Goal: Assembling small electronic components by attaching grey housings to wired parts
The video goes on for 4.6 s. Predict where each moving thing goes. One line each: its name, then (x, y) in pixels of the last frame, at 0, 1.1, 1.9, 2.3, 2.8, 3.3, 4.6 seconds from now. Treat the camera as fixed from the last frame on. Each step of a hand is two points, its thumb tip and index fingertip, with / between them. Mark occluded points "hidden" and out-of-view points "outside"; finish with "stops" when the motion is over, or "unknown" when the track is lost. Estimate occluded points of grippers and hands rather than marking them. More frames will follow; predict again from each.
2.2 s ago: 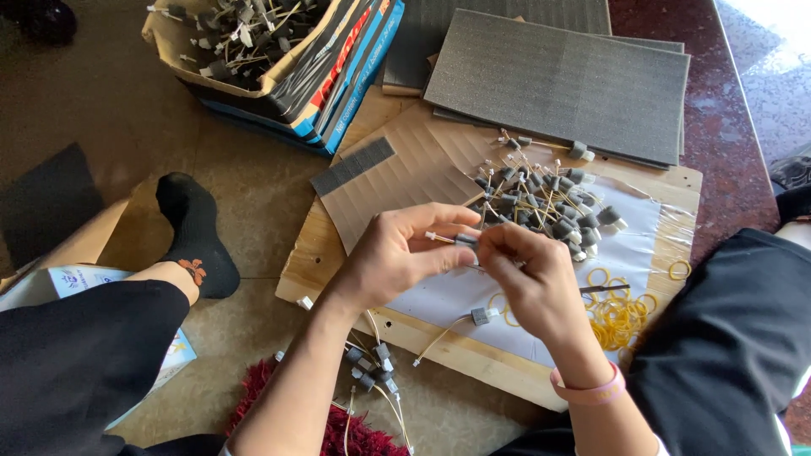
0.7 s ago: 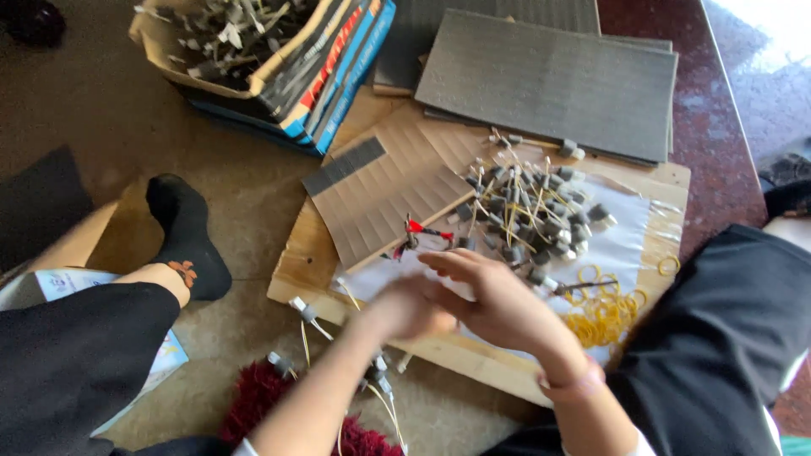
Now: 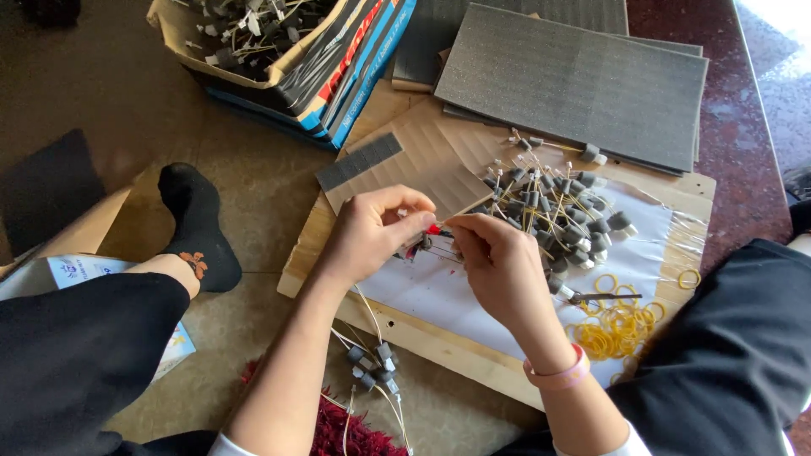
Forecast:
yellow wire with white plug and grey foam: (451, 231) (460, 222) (468, 239) (472, 248) (466, 242) stops
small grey foam strip: (389, 144) (388, 123) (422, 170) (451, 209) (446, 246) stops
left hand: (430, 221)/(433, 212) (379, 119)/(380, 101) (499, 229)/(497, 201) (444, 213)/(443, 219) (447, 254)/(438, 261) (441, 248)/(434, 257) (447, 235)/(435, 254)
right hand: (458, 232)/(447, 227) (462, 236)/(453, 215) (473, 248)/(466, 209) (472, 259)/(487, 186) (469, 252)/(460, 236) stops

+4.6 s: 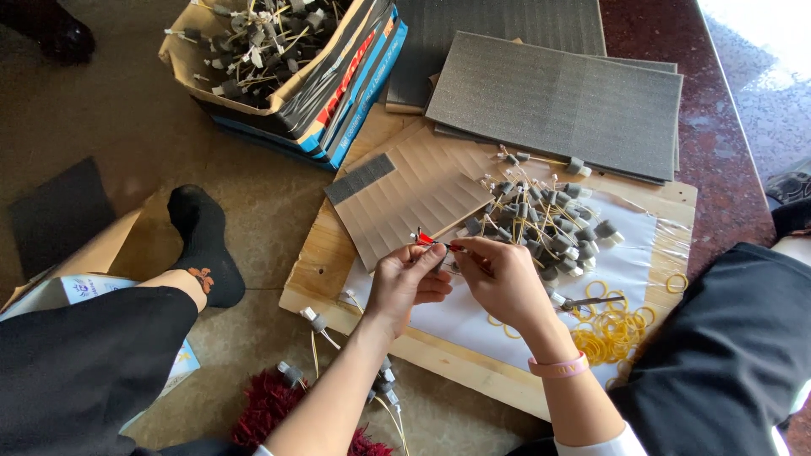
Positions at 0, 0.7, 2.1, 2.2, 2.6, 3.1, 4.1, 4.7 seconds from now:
yellow wire with white plug and grey foam: (456, 250) (453, 245) (472, 253) (473, 257) (463, 247) (466, 255) hidden hidden
small grey foam strip: (445, 255) (438, 245) (461, 249) (462, 253) (449, 242) (452, 255) hidden hidden
left hand: (441, 245)/(431, 264) (435, 257)/(454, 274) (457, 254)/(465, 223) (467, 277)/(474, 235) (457, 250)/(458, 229) (459, 261)/(483, 231) (394, 261)/(370, 276) (394, 321)/(399, 318)
right hand: (463, 260)/(454, 244) (465, 245)/(454, 243) (474, 254)/(472, 268) (480, 262)/(472, 272) (472, 250)/(465, 251) (470, 254)/(467, 255) (537, 221)/(529, 213) (419, 304)/(414, 269)

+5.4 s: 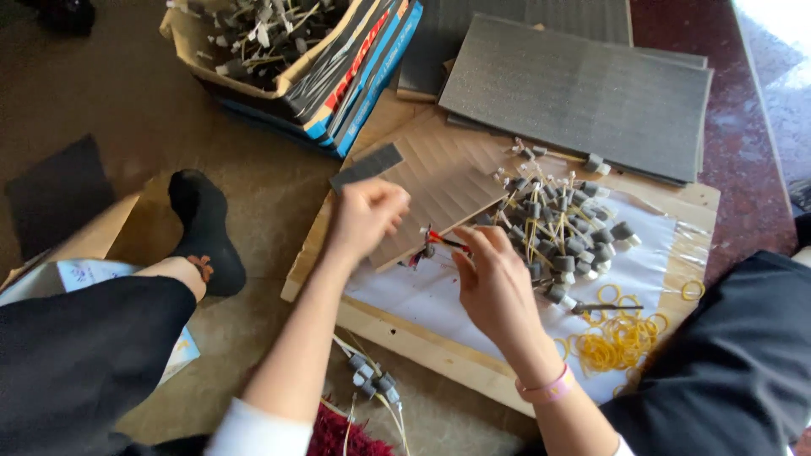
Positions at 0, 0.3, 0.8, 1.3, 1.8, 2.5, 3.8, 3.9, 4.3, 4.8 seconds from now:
yellow wire with white plug and grey foam: (464, 247) (463, 244) (463, 243) (467, 248) (471, 253) (467, 251) (474, 255) (473, 261) (486, 261) (482, 262)
small grey foam strip: (390, 155) (393, 156) (368, 128) (484, 220) (451, 249) (448, 262) (459, 250) (458, 257) (475, 261) (465, 257)
left hand: (403, 197)/(407, 198) (403, 168)/(392, 146) (357, 127)/(350, 104) (481, 231)/(490, 201) (444, 242)/(442, 252) (450, 248)/(444, 265) (448, 248)/(459, 227) (437, 217)/(456, 219) (474, 286)/(488, 226) (467, 267)/(482, 247)
right hand: (454, 257)/(453, 230) (457, 254)/(454, 225) (456, 253)/(453, 217) (464, 264)/(471, 239) (467, 265)/(465, 231) (464, 262)/(459, 246) (486, 260)/(469, 262) (480, 263)/(470, 270) (488, 267)/(487, 277) (481, 275)/(481, 251)

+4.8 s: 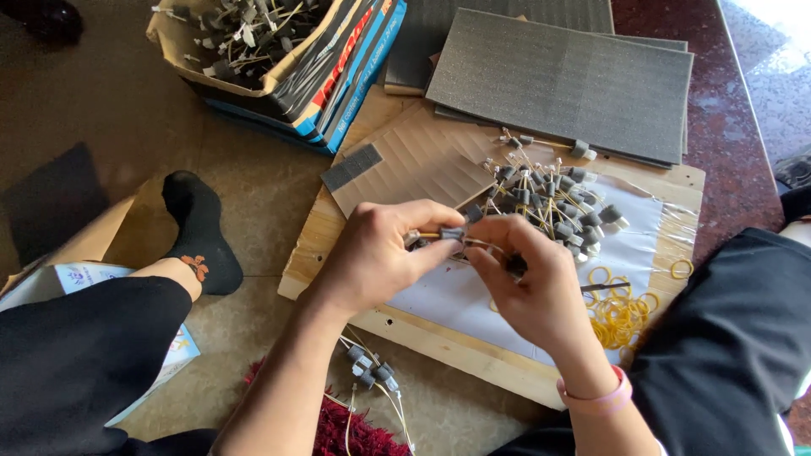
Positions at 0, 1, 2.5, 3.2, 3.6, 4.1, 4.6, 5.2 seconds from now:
yellow wire with white plug and grey foam: hidden hidden (452, 232) (432, 224) (434, 211) (453, 228) (449, 227) (455, 231)
small grey foam strip: hidden hidden (367, 149) (367, 149) (367, 149) (366, 152) (389, 166) (440, 197)
left hand: (456, 246)/(469, 226) (468, 243)/(482, 203) (422, 223)/(429, 221) (398, 225)/(406, 215) (408, 203)/(411, 197) (378, 164)/(372, 149) (339, 123)/(341, 100) (475, 217)/(510, 178)
right hand: (471, 255)/(470, 231) (486, 237)/(480, 242) (476, 246)/(462, 227) (446, 224)/(430, 219) (453, 216)/(436, 211) (457, 235)/(444, 221) (454, 235)/(437, 215) (472, 247)/(455, 212)

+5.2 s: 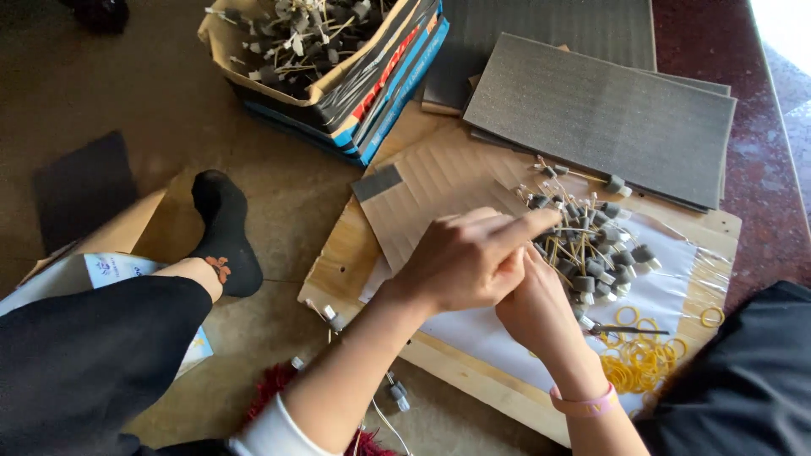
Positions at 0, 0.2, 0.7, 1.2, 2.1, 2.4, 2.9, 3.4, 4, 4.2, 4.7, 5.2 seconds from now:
yellow wire with white plug and grey foam: (485, 261) (486, 261) (489, 260) (484, 260) (484, 260) (483, 260) (482, 261) (482, 259) (488, 259) (486, 265) (500, 267) (512, 274)
small grey foam strip: (484, 227) (514, 248) (457, 266) (464, 273) (467, 272) (468, 268) (476, 271) (478, 241) (474, 255) (473, 260) (490, 264) (502, 269)
left hand: (514, 250)/(556, 215) (513, 243)/(504, 239) (454, 255)/(453, 270) (460, 269)/(456, 279) (466, 263)/(461, 277) (472, 258)/(455, 275) (453, 250)/(476, 284) (436, 216)/(475, 238) (477, 264)/(472, 230) (449, 223)/(475, 225) (497, 288)/(519, 237) (524, 276)/(536, 262)
right hand: (502, 275)/(487, 238) (492, 279)/(503, 198) (487, 277)/(491, 218) (487, 273)/(477, 254) (491, 274)/(478, 254) (492, 273)/(480, 253) (493, 266)/(484, 261) (493, 260)/(488, 262) (502, 263)/(493, 262) (502, 269)/(490, 268) (510, 272)/(508, 282) (523, 276)/(515, 287)

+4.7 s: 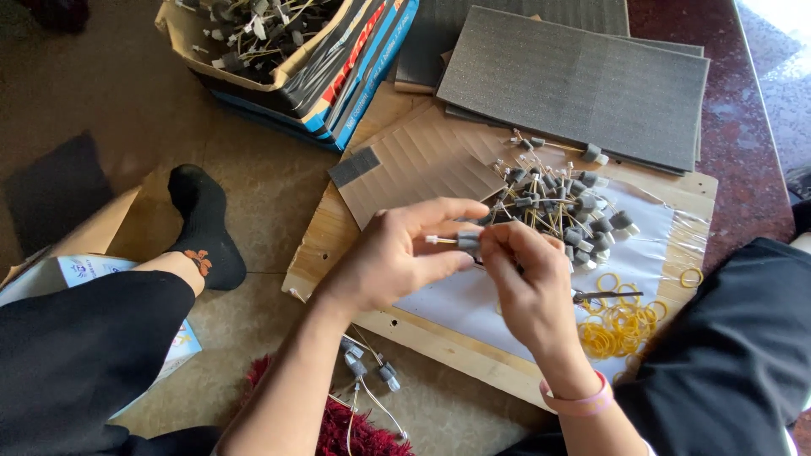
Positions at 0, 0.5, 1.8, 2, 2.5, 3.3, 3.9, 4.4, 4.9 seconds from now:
yellow wire with white plug and grey foam: (480, 243) (491, 249) (490, 244) (499, 248) (628, 171) (632, 162) stops
yellow wire with white plug and grey foam: hidden hidden hidden hidden hidden (460, 279) (466, 279) (439, 227) (437, 218)
yellow wire with white plug and grey foam: hidden hidden hidden hidden hidden (434, 314) (415, 331) (417, 313) (417, 313)
small grey foam strip: (468, 239) (477, 243) (470, 241) (510, 217) (620, 152) (609, 145) stops
left hand: (469, 260)/(489, 207) (495, 246)/(505, 230) (475, 249)/(488, 234) (474, 239)/(494, 230) (369, 356)/(372, 353) (416, 310)/(443, 283) (456, 289)/(459, 294) (366, 170)/(372, 163) (381, 177)/(374, 153)
right hand: (484, 244)/(483, 255) (498, 248)/(491, 260) (497, 238)/(490, 250) (496, 242)/(494, 249) (561, 216)/(568, 187) (490, 294)/(483, 298) (473, 284)/(469, 296) (438, 227)/(431, 224) (436, 226)/(431, 221)

